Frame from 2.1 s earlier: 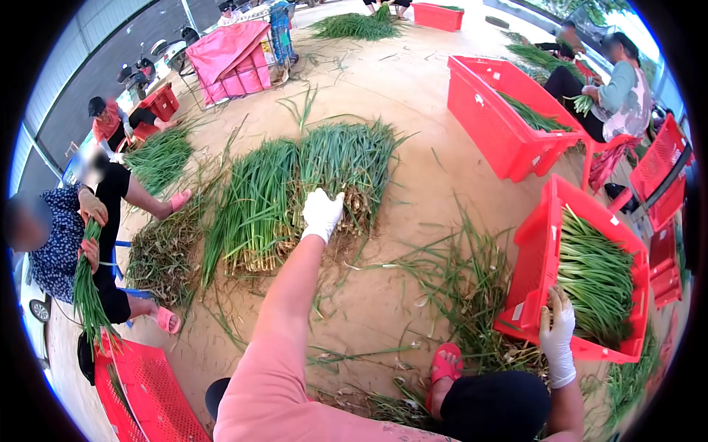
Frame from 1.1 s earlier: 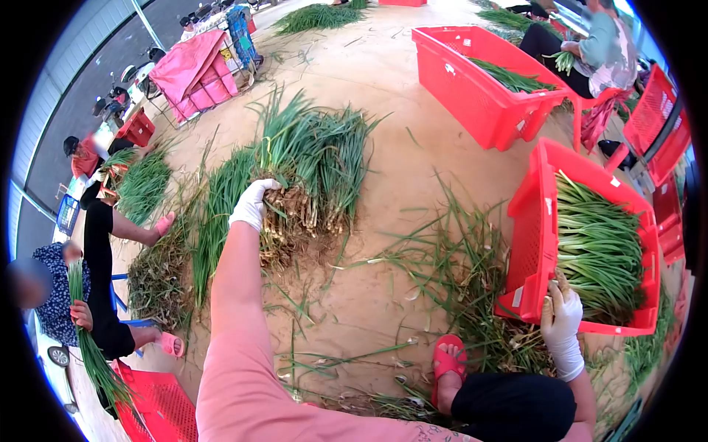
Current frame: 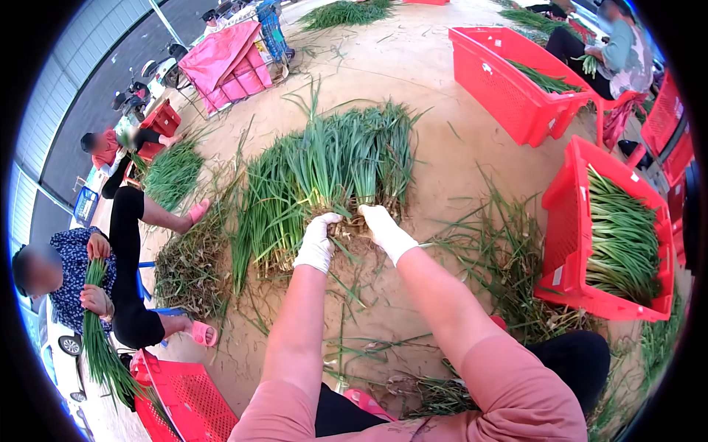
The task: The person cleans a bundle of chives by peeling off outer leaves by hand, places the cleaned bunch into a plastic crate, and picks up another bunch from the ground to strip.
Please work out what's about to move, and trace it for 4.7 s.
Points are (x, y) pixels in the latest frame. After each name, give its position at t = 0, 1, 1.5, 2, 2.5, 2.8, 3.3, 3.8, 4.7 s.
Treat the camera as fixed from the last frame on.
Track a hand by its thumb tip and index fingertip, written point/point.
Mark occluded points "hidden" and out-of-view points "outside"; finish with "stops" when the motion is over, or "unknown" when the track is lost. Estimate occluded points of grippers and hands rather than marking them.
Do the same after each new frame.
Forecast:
bunch of green chives: (323, 171) (307, 259) (400, 321) (347, 339) (397, 361) (376, 321) (374, 334) (334, 374) (334, 386)
left hand: (339, 215)/(339, 213) (337, 395)/(327, 367) (392, 433)/(381, 398) (376, 395)/(363, 374) (330, 360)/(362, 345) (396, 382)/(369, 352) (404, 389)/(389, 371) (296, 418)/(298, 395) (279, 430)/(284, 412)
right hand: (359, 208)/(353, 211) (395, 305)/(349, 285) (444, 359)/(412, 355) (371, 427)/(359, 395) (411, 376)/(383, 375) (383, 405)/(383, 366) (381, 398)/(379, 372) (485, 364)/(480, 339) (483, 368)/(475, 372)

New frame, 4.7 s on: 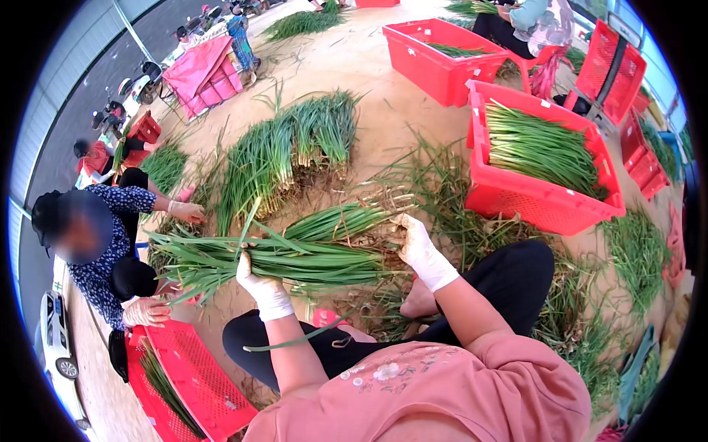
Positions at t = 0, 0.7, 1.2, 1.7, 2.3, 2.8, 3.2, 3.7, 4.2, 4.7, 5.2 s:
bunch of green chives: (290, 254) (275, 258) (291, 258) (283, 258) (287, 264) (288, 267) (293, 269) (284, 273) (296, 273) (291, 271) (296, 274)
left hand: (242, 255)/(247, 242) (223, 263)/(229, 250) (245, 259)/(247, 245) (235, 264)/(238, 248) (268, 264)/(261, 247) (255, 275)/(247, 252) (266, 278)/(254, 262) (249, 284)/(243, 272) (261, 282)/(257, 276) (242, 273)/(252, 280) (237, 271)/(251, 284)
right hand: (395, 216)/(390, 219) (460, 182)/(462, 174) (441, 191)/(432, 192) (528, 188)/(525, 186) (376, 236)/(378, 224) (440, 209)/(440, 208) (376, 233)/(385, 228) (465, 202)/(462, 205) (404, 224)/(401, 223) (426, 210)/(425, 207) (400, 233)/(389, 216)

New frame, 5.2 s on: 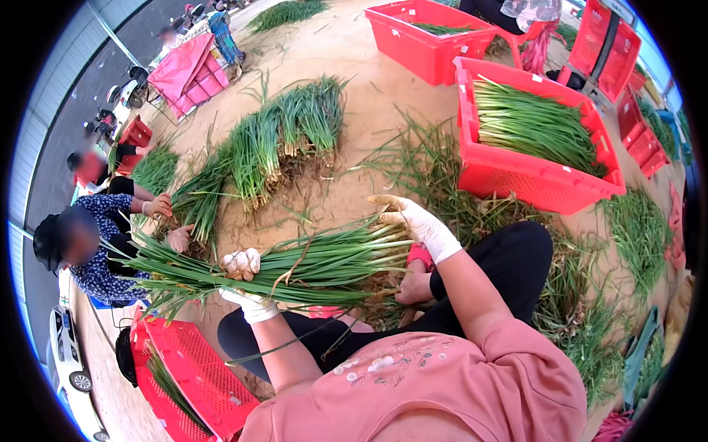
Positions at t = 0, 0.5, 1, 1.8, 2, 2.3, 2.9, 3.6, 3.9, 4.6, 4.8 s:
bunch of green chives: (277, 269) (267, 275) (267, 278) (255, 281) (253, 281) (259, 279) (265, 273) (268, 271) (268, 268) (253, 276) (255, 274)
left hand: (217, 270)/(233, 281) (215, 280)/(229, 285) (223, 287)/(230, 286) (206, 295)/(215, 294) (208, 303)/(208, 295) (215, 296)/(217, 293) (209, 273)/(224, 284) (215, 270)/(226, 279) (215, 270)/(226, 276) (203, 286)/(213, 286) (212, 294)/(212, 285)
right hand: (384, 219)/(373, 202) (468, 183)/(466, 180) (355, 240)/(355, 228) (438, 209)/(446, 205) (403, 205)/(403, 201) (374, 224)/(368, 218) (381, 228)/(377, 216) (382, 230)/(374, 213) (383, 223)/(377, 210) (492, 177)/(500, 163) (393, 211)/(388, 199)

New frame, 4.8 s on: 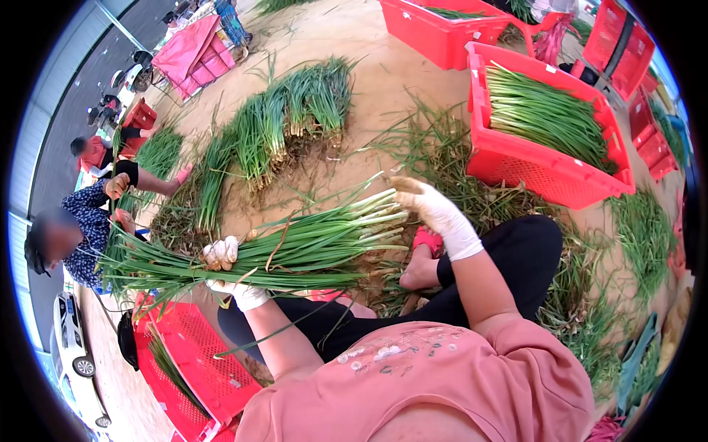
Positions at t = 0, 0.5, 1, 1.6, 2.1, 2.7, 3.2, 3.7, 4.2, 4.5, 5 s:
bunch of green chives: (257, 256) (257, 262) (259, 253) (259, 247) (280, 233) (268, 240) (262, 245) (274, 238) (260, 243) (262, 244) (253, 244)
left hand: (212, 277)/(212, 267) (206, 271)/(213, 272) (212, 269)/(212, 255) (213, 260)/(217, 239) (237, 246)/(241, 224) (226, 249)/(226, 232) (217, 250)/(219, 236) (231, 235)/(241, 226) (211, 252)/(214, 236) (212, 250)/(215, 235) (208, 260)/(206, 244)
right hand: (401, 193)/(396, 182) (412, 196)/(410, 186) (380, 223)/(373, 211) (436, 169)/(430, 181) (363, 210)/(362, 204) (447, 182)/(450, 186) (374, 201)/(374, 191) (377, 217)/(375, 206) (422, 179)/(416, 190) (382, 204)/(375, 203) (393, 193)/(390, 193)

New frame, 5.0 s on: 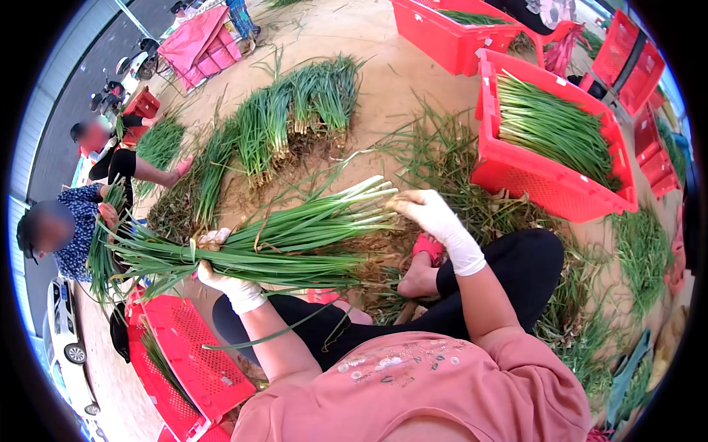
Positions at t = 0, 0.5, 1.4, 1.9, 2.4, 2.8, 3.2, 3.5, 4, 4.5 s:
bunch of green chives: (252, 248) (267, 246) (263, 255) (264, 244) (270, 239) (274, 240) (259, 242) (259, 240) (275, 234) (280, 233)
left hand: (205, 262)/(203, 245) (228, 262)/(222, 238) (212, 258)/(217, 249) (208, 252)/(211, 231) (216, 237)/(222, 223) (223, 235)/(231, 219) (204, 248)/(211, 231) (205, 247)/(213, 229) (225, 234)/(231, 216) (231, 227)/(237, 208)
right hand: (399, 201)/(395, 200) (401, 203)/(396, 209) (412, 210)/(415, 211) (382, 213)/(378, 205) (390, 215)/(378, 215) (377, 229)/(375, 225) (460, 188)/(456, 187) (396, 210)/(399, 202) (363, 221)/(363, 216) (379, 214)/(378, 209)

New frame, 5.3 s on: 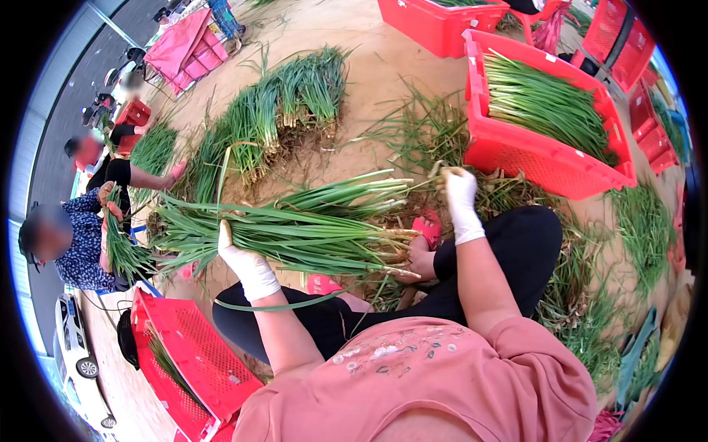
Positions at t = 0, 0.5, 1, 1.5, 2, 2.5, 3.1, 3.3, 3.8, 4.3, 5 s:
bunch of green chives: (271, 227) (257, 235) (271, 229) (265, 233) (262, 234) (259, 236) (259, 235) (261, 233) (274, 226) (273, 231) (266, 232)
left hand: (220, 222)/(228, 210) (204, 241)/(212, 223) (219, 229)/(228, 214) (210, 234)/(217, 220) (206, 235)/(215, 220) (202, 237)/(211, 223) (208, 237)/(213, 226) (209, 235)/(217, 222) (225, 224)/(234, 214) (231, 225)/(236, 212) (213, 234)/(225, 220)
right hand: (442, 172)/(441, 171) (364, 209)/(364, 200) (360, 216)/(358, 205) (429, 177)/(430, 175) (363, 219)/(351, 210) (440, 185)/(447, 187) (377, 198)/(378, 195) (363, 217)/(368, 204) (348, 226)/(344, 221) (438, 158)/(443, 177) (365, 221)/(363, 210)

